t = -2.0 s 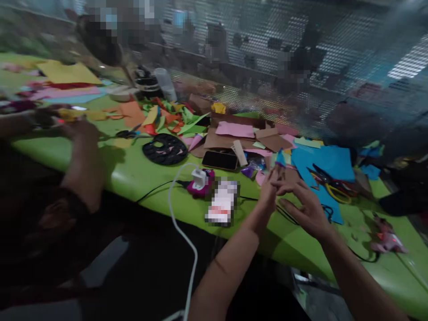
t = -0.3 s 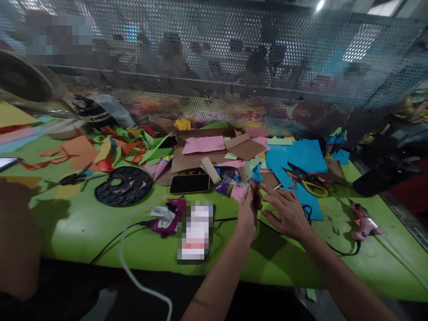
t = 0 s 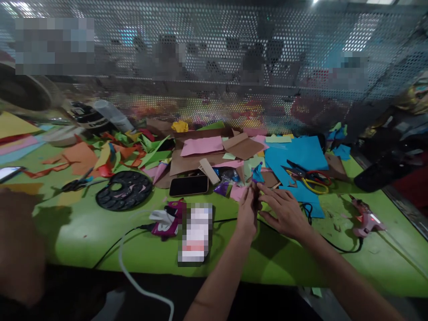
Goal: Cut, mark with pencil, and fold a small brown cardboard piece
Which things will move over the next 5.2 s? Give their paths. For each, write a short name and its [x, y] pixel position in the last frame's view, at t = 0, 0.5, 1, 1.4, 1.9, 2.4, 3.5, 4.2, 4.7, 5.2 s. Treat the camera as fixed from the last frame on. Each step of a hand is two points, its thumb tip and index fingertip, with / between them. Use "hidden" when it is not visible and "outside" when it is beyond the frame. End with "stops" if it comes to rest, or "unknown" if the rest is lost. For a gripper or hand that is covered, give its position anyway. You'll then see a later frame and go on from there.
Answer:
blue and brown paper cone craft: [257, 178] [258, 178] [256, 179] [258, 179] [256, 179] [256, 178] [280, 184] [266, 190] stops
left hand: [255, 188]/[256, 184] [255, 187]/[257, 185] [253, 187]/[256, 187] [254, 188]/[256, 188] [253, 187]/[256, 188] [254, 186]/[257, 187] [268, 193]/[265, 191] [265, 194]/[268, 192] [262, 193]/[263, 191] [263, 195]/[262, 191]
right hand: [262, 211]/[258, 202] [263, 210]/[260, 200] [263, 211]/[259, 201] [262, 211]/[258, 201] [263, 210]/[259, 200] [273, 200]/[270, 193] [274, 195]/[272, 193] [269, 207]/[262, 202] stops

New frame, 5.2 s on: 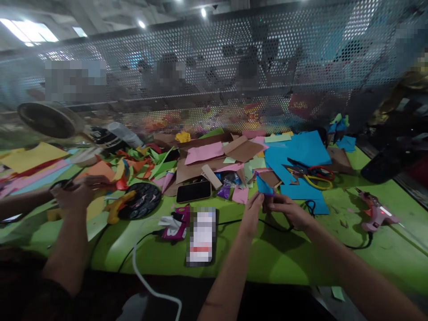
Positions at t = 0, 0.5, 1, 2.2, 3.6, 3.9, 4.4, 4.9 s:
left hand: [262, 195]/[262, 191] [261, 193]/[267, 194] [261, 193]/[268, 197] [263, 195]/[266, 191] [266, 196]/[263, 189] [266, 195]/[263, 188] [270, 198]/[267, 187] [270, 197]/[267, 189]
right hand: [268, 207]/[264, 204] [270, 206]/[266, 203] [272, 205]/[268, 204] [268, 205]/[267, 207] [265, 201]/[265, 197] [271, 194]/[268, 190] [271, 194]/[272, 192] [272, 194]/[272, 193]

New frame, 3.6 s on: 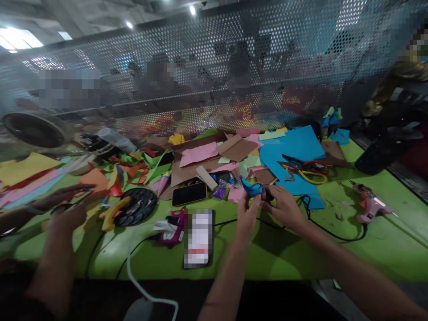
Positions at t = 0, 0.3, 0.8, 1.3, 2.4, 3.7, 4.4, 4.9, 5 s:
right hand: [259, 200]/[260, 195] [264, 192]/[262, 188] [265, 193]/[266, 190] [265, 193]/[266, 191] [265, 193]/[266, 192] [267, 190]/[269, 190] stops

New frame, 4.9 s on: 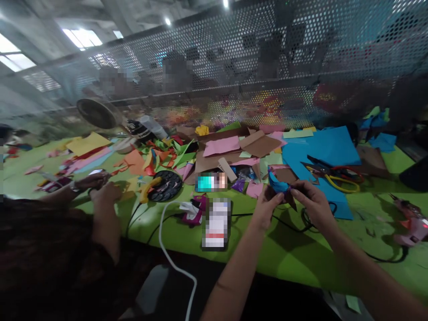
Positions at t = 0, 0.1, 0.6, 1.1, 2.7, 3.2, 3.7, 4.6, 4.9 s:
blue and brown paper cone craft: [280, 186] [280, 187] [280, 184] [284, 183] [379, 124] [372, 125] stops
left hand: [285, 194]/[281, 184] [285, 194]/[282, 185] [276, 187]/[281, 185] [278, 190]/[280, 186] [280, 192]/[280, 187] [276, 195]/[278, 192] [272, 186]/[272, 187] [299, 228]/[298, 220] [278, 201]/[282, 199]
right hand: [291, 191]/[291, 189] [290, 191]/[291, 189] [293, 187]/[292, 187] [291, 188]/[294, 189] [373, 129]/[380, 128] [363, 136]/[369, 135] [367, 139]/[371, 141] [332, 227]/[328, 221] [321, 196]/[318, 191]

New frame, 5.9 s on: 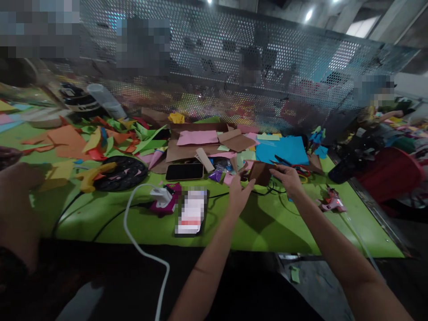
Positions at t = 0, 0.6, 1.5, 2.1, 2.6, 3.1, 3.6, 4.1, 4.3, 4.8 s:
small brown cardboard piece: [260, 174] [261, 190] [250, 180] [245, 178] [244, 177] [250, 178] [249, 178] [253, 181] [254, 181] [249, 179]
red and yellow scissors: [300, 175] [300, 175] [309, 164] [291, 218] [288, 218] [286, 215] [285, 216] [283, 213] [283, 211] [287, 214]
left hand: [253, 179]/[248, 172] [265, 192]/[264, 191] [251, 178]/[248, 176] [244, 176]/[238, 171] [244, 175]/[240, 171] [250, 177]/[246, 169] [248, 177]/[245, 169] [252, 179]/[248, 169] [255, 180]/[251, 173] [248, 176]/[244, 170]
right hand: [269, 170]/[268, 173] [279, 183]/[274, 186] [304, 172]/[304, 159] [296, 215]/[277, 217] [290, 212]/[273, 219] [288, 207]/[272, 213] [284, 210]/[271, 215] [281, 207]/[269, 211] [281, 204]/[270, 208] [290, 209]/[272, 213]

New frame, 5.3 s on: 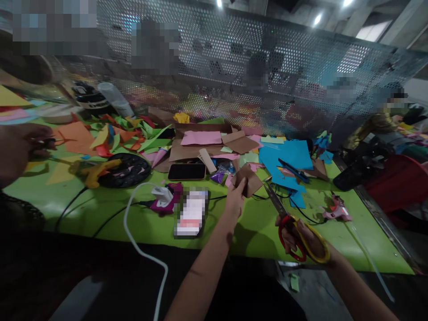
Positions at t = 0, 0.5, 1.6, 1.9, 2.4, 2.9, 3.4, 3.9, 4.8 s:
small brown cardboard piece: [249, 180] [248, 180] [249, 181] [252, 183] [258, 188] [258, 187] [261, 189] [263, 190] [251, 184]
red and yellow scissors: [292, 226] [292, 226] [292, 225] [289, 227] [287, 216] [287, 215] [288, 212] [290, 211] [283, 165]
left hand: [246, 177]/[240, 171] [245, 177]/[238, 171] [247, 177]/[243, 171] [251, 180]/[248, 175] [259, 186]/[257, 177] [261, 186]/[259, 177] [263, 188]/[261, 179] [264, 188]/[262, 179] [254, 181]/[248, 178]
right hand: [295, 221]/[276, 226] [293, 221]/[277, 226] [293, 220]/[278, 225] [288, 220]/[274, 223] [287, 208]/[270, 212] [285, 204]/[271, 210] [286, 202]/[274, 209] [286, 200]/[276, 208] [284, 166]/[286, 159]

